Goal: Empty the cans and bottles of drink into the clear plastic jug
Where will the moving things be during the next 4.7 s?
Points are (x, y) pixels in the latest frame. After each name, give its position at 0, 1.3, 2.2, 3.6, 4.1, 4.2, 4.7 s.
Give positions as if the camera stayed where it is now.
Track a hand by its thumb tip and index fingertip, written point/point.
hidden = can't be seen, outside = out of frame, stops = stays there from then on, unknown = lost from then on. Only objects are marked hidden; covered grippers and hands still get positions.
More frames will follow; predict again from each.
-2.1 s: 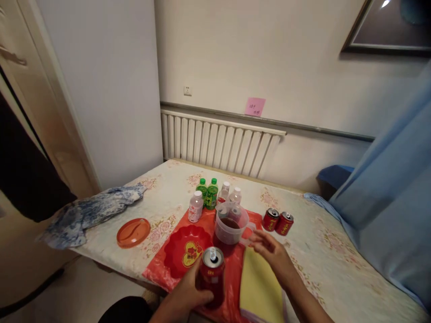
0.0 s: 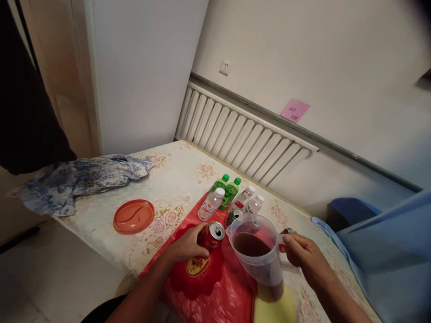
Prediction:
right hand: (282, 234)/(291, 254) (270, 231)/(283, 249) (268, 230)/(281, 248) stops

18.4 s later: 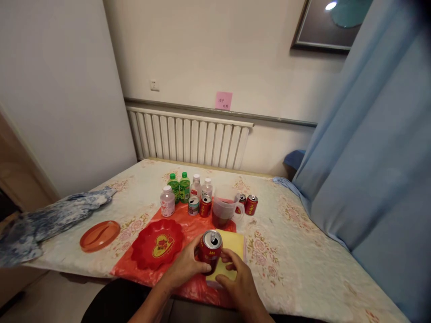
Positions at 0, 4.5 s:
red drink can: (209, 251) (262, 205)
left hand: (209, 268)/(211, 234) (226, 245)/(230, 244)
right hand: (221, 279)/(220, 251) (266, 214)/(271, 210)

